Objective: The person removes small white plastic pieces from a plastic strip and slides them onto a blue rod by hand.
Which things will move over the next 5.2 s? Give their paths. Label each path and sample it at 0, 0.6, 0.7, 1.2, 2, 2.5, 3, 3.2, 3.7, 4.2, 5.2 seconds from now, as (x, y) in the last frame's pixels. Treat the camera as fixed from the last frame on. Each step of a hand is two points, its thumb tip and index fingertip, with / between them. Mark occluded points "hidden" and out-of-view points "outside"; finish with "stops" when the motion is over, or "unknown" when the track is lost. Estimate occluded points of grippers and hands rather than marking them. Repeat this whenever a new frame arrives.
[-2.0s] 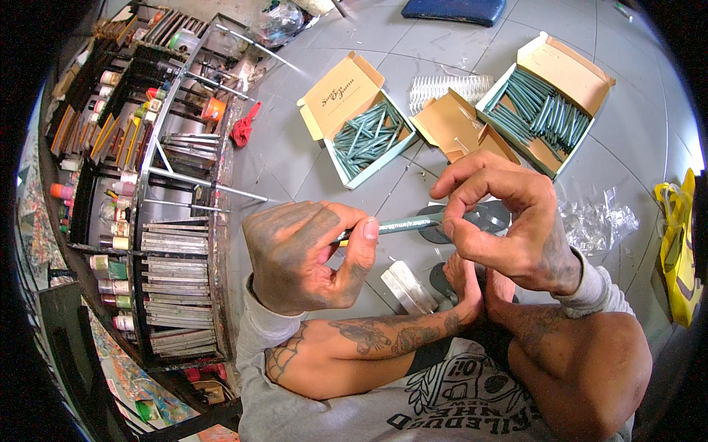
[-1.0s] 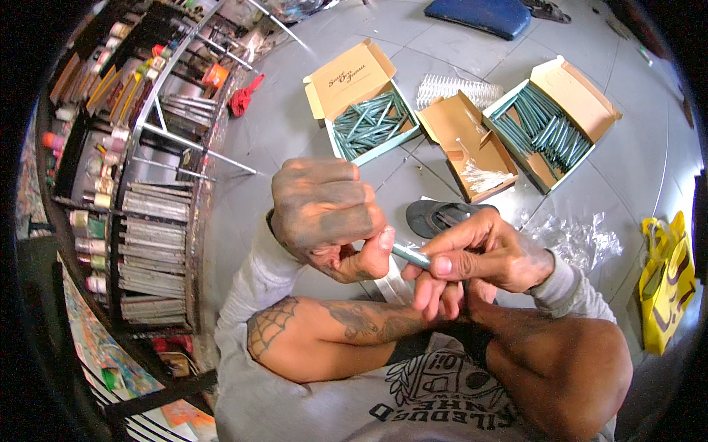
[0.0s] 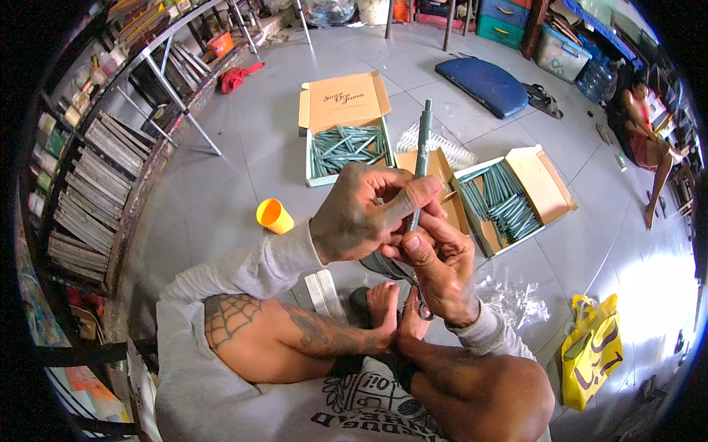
teal pen with white lettering: (421, 164) (447, 185) (460, 208) (480, 244) (440, 201) (448, 220) (437, 231) (440, 212) (442, 223) (442, 230) (450, 230)
left hand: (430, 186)/(432, 218) (449, 211)/(458, 217) (448, 234)/(454, 229) (430, 256)/(464, 239) (415, 180)/(422, 178) (434, 203)/(434, 196) (425, 199)/(428, 193) (431, 204)/(435, 186) (440, 196)/(442, 177) (439, 197)/(439, 187) (442, 187)/(442, 189)
right hand: (412, 236)/(395, 213) (428, 236)/(426, 214) (466, 243)/(465, 219) (493, 243)/(490, 246) (466, 208)/(464, 187) (448, 222)/(443, 213) (457, 220)/(444, 196) (452, 210)/(447, 195) (451, 212)/(448, 193) (451, 216)/(458, 191) (458, 216)/(468, 175)

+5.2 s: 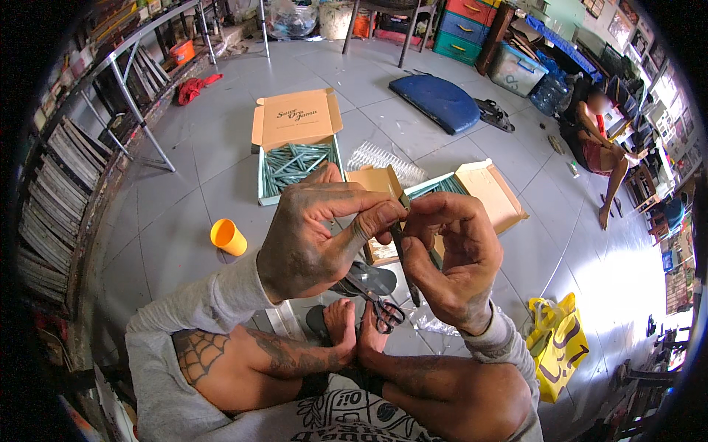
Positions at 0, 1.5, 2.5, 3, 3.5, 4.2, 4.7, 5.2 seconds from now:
teal pen with white lettering: (403, 254) (359, 222) (286, 139) hidden hidden hidden hidden hidden
left hand: (395, 215)/(394, 216) (325, 161)/(342, 171) (246, 130)/(257, 127) (281, 171)/(282, 174) (281, 240)/(282, 240) (281, 218)/(281, 219) (274, 212)/(273, 216) (309, 197)/(309, 195)
right hand: (410, 240)/(420, 202) (409, 293)/(403, 250) (430, 298)/(416, 276) (457, 263)/(456, 254) (480, 255)/(480, 241) (452, 307)/(461, 302) (461, 318)/(466, 315) (472, 334)/(482, 315)

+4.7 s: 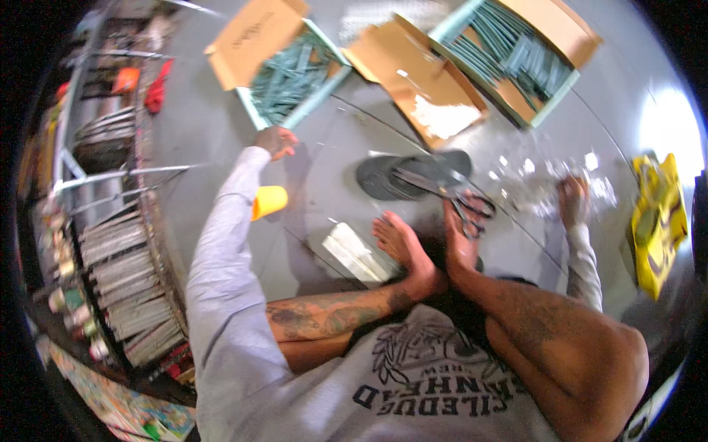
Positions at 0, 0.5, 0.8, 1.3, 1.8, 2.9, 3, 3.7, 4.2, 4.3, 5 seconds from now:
plain teal pen: hidden hidden hidden hidden hidden (515, 93) (514, 93) (510, 266) (394, 162) (344, 149) (321, 156)
left hand: (293, 139)/(295, 142) (315, 103)/(315, 101) (278, 95)/(272, 87) (277, 91)/(269, 87) (279, 85)/(274, 85) (435, 129)/(436, 128) (447, 123)/(448, 125) (500, 268)/(479, 282) (405, 181)/(398, 180) (364, 169)/(363, 170) (369, 170)/(366, 149)
right hand: (561, 184)/(565, 179) (578, 210)/(587, 185) (591, 234)/(602, 217) (597, 243)/(605, 228) (602, 242)/(608, 226) (527, 107)/(534, 108) (528, 109)/(535, 111) (526, 266)/(532, 254) (442, 108)/(443, 101) (441, 107)/(437, 100) (414, 94)/(415, 99)

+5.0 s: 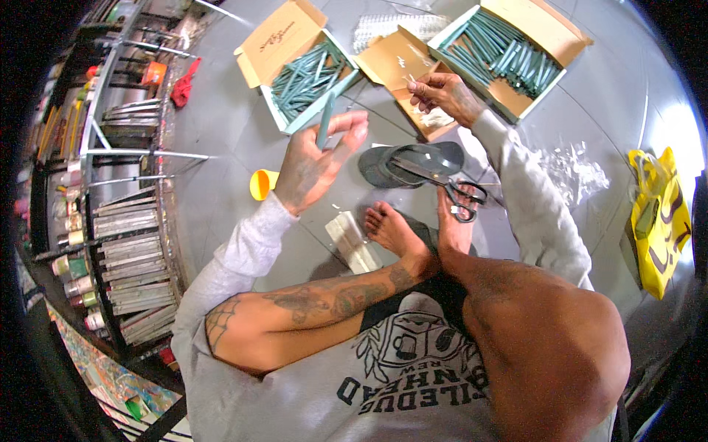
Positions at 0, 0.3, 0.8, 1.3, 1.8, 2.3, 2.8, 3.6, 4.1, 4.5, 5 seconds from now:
plain teal pen: (325, 122) (253, 106) (224, 74) (231, 64) (284, 110) (284, 122) (269, 127) (311, 173) (306, 165) (290, 150) (353, 216)
clear plastic strip with white lettering: (412, 81) (315, 98) (304, 96) (312, 90) (332, 105) (347, 117) (355, 127) (368, 157) (369, 163) (364, 165) (389, 175)
left hand: (362, 131)/(363, 122) (314, 94)/(318, 92) (282, 42)/(300, 69) (284, 53)/(306, 60) (313, 77)/(314, 135) (337, 118)/(328, 130) (344, 142)/(333, 150) (350, 166)/(346, 158) (356, 174)/(344, 169) (349, 167)/(337, 181) (365, 181)/(366, 178)
right hand: (411, 88)/(413, 95) (328, 125)/(345, 138) (310, 129)/(326, 142) (326, 100)/(342, 119) (347, 98)/(342, 89) (363, 112)/(357, 120) (377, 145)/(366, 130) (380, 174)/(375, 149) (383, 173)/(381, 159) (379, 191)/(381, 169) (391, 181)/(399, 170)

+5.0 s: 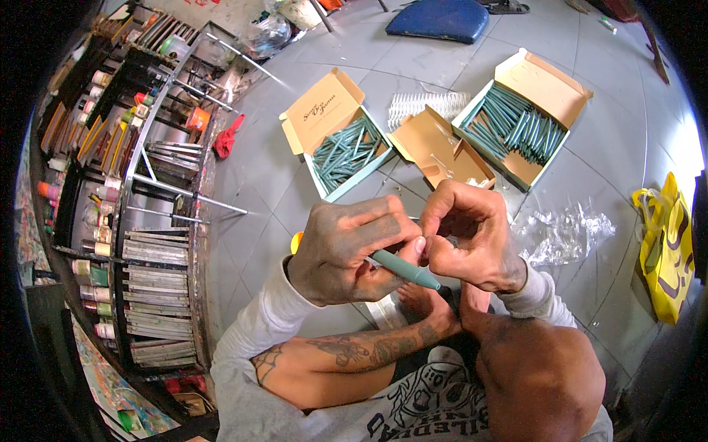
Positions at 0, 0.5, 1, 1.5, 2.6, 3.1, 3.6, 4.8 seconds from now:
plain teal pen: (398, 266) (376, 259) (389, 266) (377, 256) (400, 230) (376, 228) (360, 213) (344, 215)
clear plastic strip with white lettering: (424, 239) (415, 240) (419, 244) (415, 243) (413, 193) (441, 172) (444, 167) (433, 198)
left hand: (408, 243)/(409, 240) (401, 236)/(400, 239) (404, 241)/(405, 243) (401, 239)/(397, 241) (408, 213)/(405, 202) (434, 227)/(423, 200) (417, 217)/(414, 199) (406, 212)/(410, 205)
right hand: (425, 244)/(430, 235) (422, 254)/(424, 238) (425, 251)/(427, 240) (433, 250)/(425, 242) (439, 206)/(442, 208) (444, 211)/(447, 200) (436, 212)/(442, 201) (451, 192)/(442, 198)

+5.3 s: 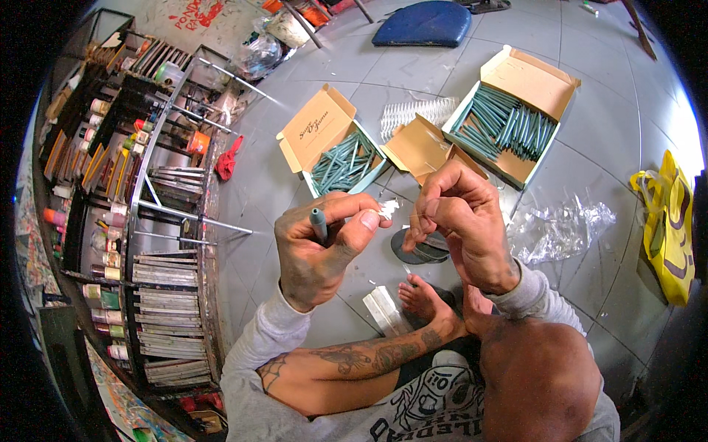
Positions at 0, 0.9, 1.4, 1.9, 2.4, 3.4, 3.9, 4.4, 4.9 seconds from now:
plain teal pen: (320, 227) (321, 226) (316, 228) (302, 213) (324, 209) (317, 194) (323, 194) (327, 194) (333, 190)
clear plastic strip with white lettering: (402, 207) (392, 231) (391, 231) (397, 210) (394, 194) (386, 198) (392, 201) (394, 203) (399, 209)
left hand: (368, 220)/(376, 215) (359, 242)/(370, 244) (356, 241)/(367, 241) (332, 230)/(353, 225) (388, 210)/(379, 200) (379, 206)/(377, 204) (386, 211)/(380, 203) (384, 218)/(378, 207) (375, 206)/(387, 204)
right hand: (430, 202)/(428, 204) (416, 227)/(429, 227) (416, 225)/(433, 210) (415, 209)/(432, 195) (411, 198)/(425, 188) (398, 201)/(395, 199) (400, 196)/(398, 200) (400, 203)/(402, 205) (406, 201)/(406, 200)

